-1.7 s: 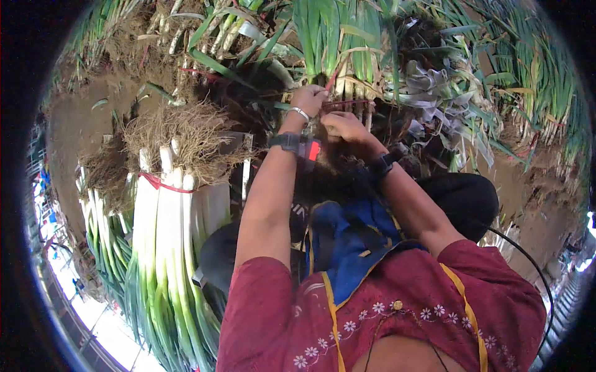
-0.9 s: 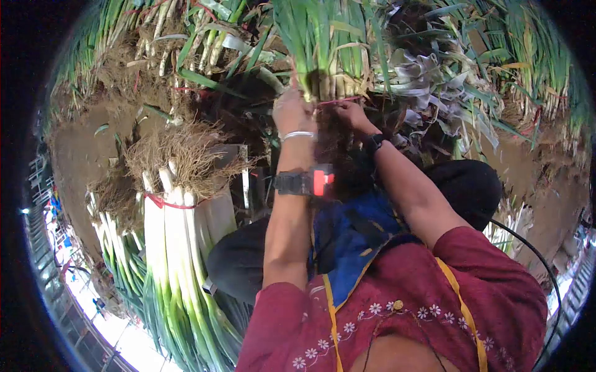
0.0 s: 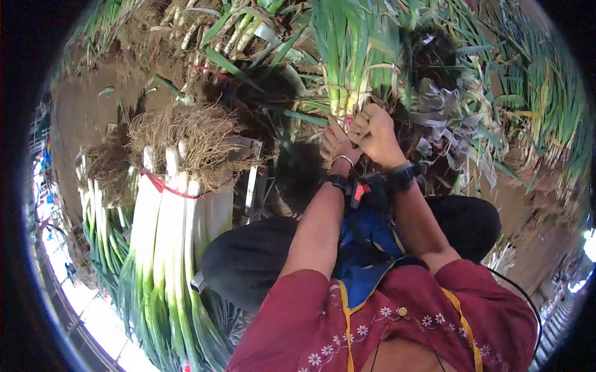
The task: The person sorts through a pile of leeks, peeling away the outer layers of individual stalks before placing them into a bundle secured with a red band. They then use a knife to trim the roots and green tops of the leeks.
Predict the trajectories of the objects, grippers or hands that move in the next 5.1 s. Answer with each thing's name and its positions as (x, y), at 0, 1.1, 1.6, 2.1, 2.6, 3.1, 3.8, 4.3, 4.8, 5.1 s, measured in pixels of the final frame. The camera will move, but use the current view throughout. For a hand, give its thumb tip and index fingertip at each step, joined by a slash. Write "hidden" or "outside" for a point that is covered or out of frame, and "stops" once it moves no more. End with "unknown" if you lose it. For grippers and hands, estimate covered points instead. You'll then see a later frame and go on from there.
bundle of unpeeled leeks: (356, 60) (353, 60) (343, 62) (346, 56) stops
red tie string: (348, 122) (342, 122) (316, 114) (320, 126) (334, 127) (335, 124) (333, 122) (330, 122) hidden hidden
long knife with red handle: hidden hidden hidden hidden (450, 132) (466, 116) (488, 92) (530, 88) (579, 152) (583, 147)
clump of leek peelings: (438, 112) (438, 112) (438, 112) (449, 114) (457, 55) hidden hidden hidden hidden hidden
left hand: (363, 144)/(331, 118) (312, 99)/(321, 112) (281, 93)/(290, 102) (273, 117)/(282, 119) (305, 118)/(307, 122) (303, 114)/(307, 116) (311, 123)/(301, 114) (307, 108)/(300, 104) (300, 108)/(303, 110) (307, 101)/(314, 105)
right hand: (361, 110)/(365, 115) (363, 99)/(360, 100) (347, 97)/(340, 97) (442, 128)/(455, 141) (474, 72)/(480, 62) (440, 123)/(441, 123) (481, 92)/(473, 86) (505, 67)/(500, 68) (552, 119)/(549, 110) (529, 119)/(531, 101)

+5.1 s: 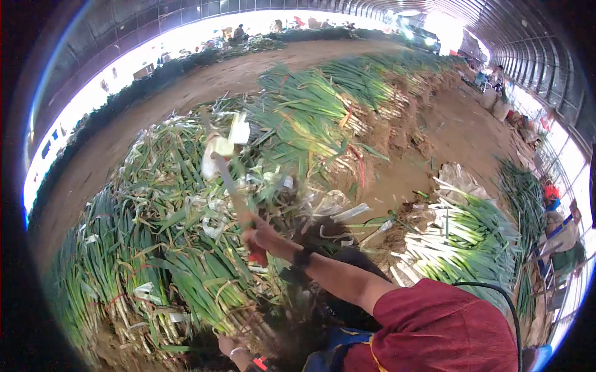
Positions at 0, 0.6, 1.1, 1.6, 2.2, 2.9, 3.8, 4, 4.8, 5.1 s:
red tie string: hidden hidden hidden hidden (247, 332) (246, 332) (248, 334) (248, 330) (162, 365) (182, 343)
long knife with red handle: (239, 206) (241, 254) (257, 249) (296, 303) (308, 321) (300, 321) (296, 323) (292, 326) (199, 268) (187, 263)
left hand: (222, 332)/(227, 331) (236, 339)/(239, 339) (224, 343)/(240, 340) (243, 344)/(232, 339) (225, 348)/(228, 344) (227, 344)/(231, 340) (226, 346)/(230, 342) (231, 341)/(232, 338) (131, 368)/(137, 366) (151, 343)/(156, 341)
right hand: (243, 233)/(240, 219) (248, 260)/(245, 261) (268, 258)/(268, 259) (308, 312)/(299, 312) (324, 327)/(306, 320) (306, 330)/(287, 323) (312, 338)/(290, 334) (312, 337)/(286, 334) (209, 287)/(203, 279) (197, 280)/(193, 274)

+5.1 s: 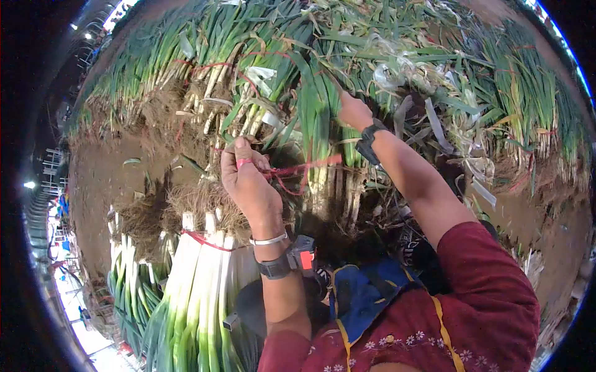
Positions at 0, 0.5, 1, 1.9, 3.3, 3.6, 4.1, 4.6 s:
red tie string: (289, 170) (297, 181) (378, 206) hidden hidden hidden hidden hidden
long knife with red handle: (335, 84) (380, 98) (432, 167) stops
single leek: hidden hidden hidden hidden (346, 286) (274, 229) (258, 206) (216, 226)
left hand: (239, 138)/(248, 141) (248, 145)/(261, 145) (312, 146)/(334, 153) (274, 349)/(275, 348) (244, 269)/(238, 233) (240, 203)/(249, 183) (231, 181)/(230, 167) (158, 203)/(163, 188)
right hand: (344, 108)/(344, 99) (385, 136)/(393, 112) (371, 192)/(353, 173) (355, 201)/(356, 193) (343, 329)/(334, 313) (322, 279)/(316, 257) (269, 204)/(264, 198) (305, 242)/(305, 230)

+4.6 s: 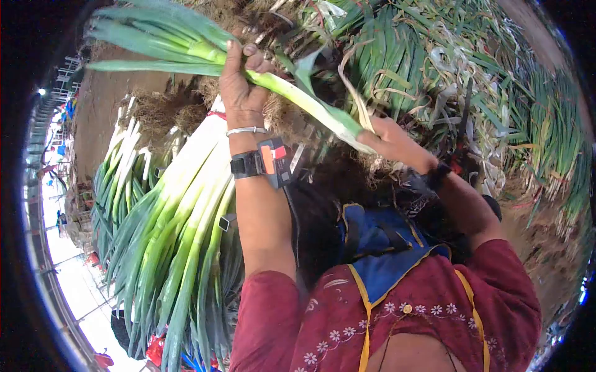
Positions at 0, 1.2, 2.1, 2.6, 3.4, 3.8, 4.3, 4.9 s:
single leek: (279, 87) (279, 50) (262, 81) (270, 86) (262, 70) (265, 64) (284, 71) (273, 81)
green outer leek leaf: hidden hidden hidden hidden hidden hidden (271, 22) (376, 30)
left hand: (229, 43)/(238, 35) (275, 22)/(272, 29) (197, 56)/(209, 64) (197, 61)/(207, 71) (196, 55)/(219, 35) (257, 45)/(243, 42) (252, 40)/(263, 34) (250, 41)/(252, 42)
right hand: (358, 137)/(356, 131) (298, 80)/(299, 50) (455, 114)/(453, 114) (390, 129)/(395, 126) (278, 81)/(271, 53) (287, 80)/(282, 59) (290, 71)/(288, 55) (384, 88)/(373, 79)

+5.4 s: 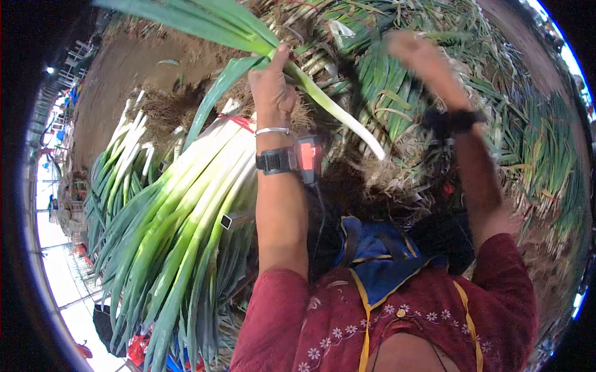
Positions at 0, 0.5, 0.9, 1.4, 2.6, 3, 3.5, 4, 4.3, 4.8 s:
single leek: (300, 79) (308, 81) (306, 79) (292, 78) (127, 100) (136, 189) (174, 200) (195, 189) (137, 195) (138, 201)
left hand: (284, 46)/(277, 46) (286, 48)/(273, 45) (283, 52)/(279, 53) (249, 60)/(242, 59) (64, 133)/(74, 99) (114, 273)/(127, 268) (182, 204)/(170, 192) (203, 204)/(188, 201) (139, 205)/(130, 208) (143, 208)/(134, 209)
right hand: (391, 50)/(390, 39) (333, 106)/(338, 94) (339, 110)/(339, 102) (391, 141)/(386, 139) (273, 107)/(266, 80) (212, 138)/(195, 124) (235, 146)/(217, 136) (325, 103)/(310, 85) (421, 108)/(427, 100) (249, 128)/(245, 118)

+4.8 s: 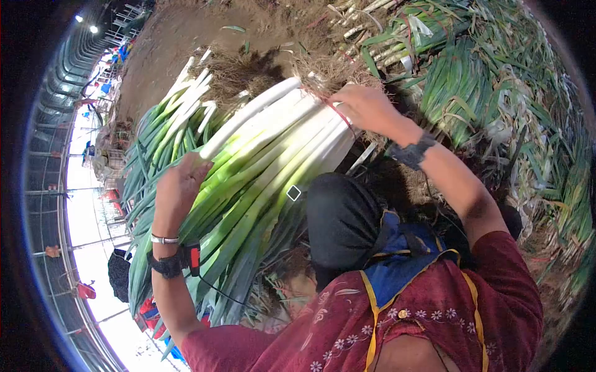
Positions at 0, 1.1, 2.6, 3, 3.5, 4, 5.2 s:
single leek: (205, 156) (221, 158) (242, 153) (243, 141) (210, 132) (233, 132) (239, 140)
knotted red band: (331, 104) (331, 101) (329, 100) (327, 94) (325, 93) (326, 97) (321, 97)
left hand: (210, 165)/(197, 164) (220, 169)/(210, 163) (247, 158)/(232, 160) (255, 142)/(241, 142) (219, 139)/(206, 144) (248, 135)/(237, 141) (245, 142)/(243, 137)
right hand: (340, 106)/(336, 95) (328, 107)/(322, 89) (321, 89)/(322, 89) (325, 93)/(323, 92) (344, 93)/(338, 91) (338, 104)/(338, 97) (327, 103)/(331, 101)

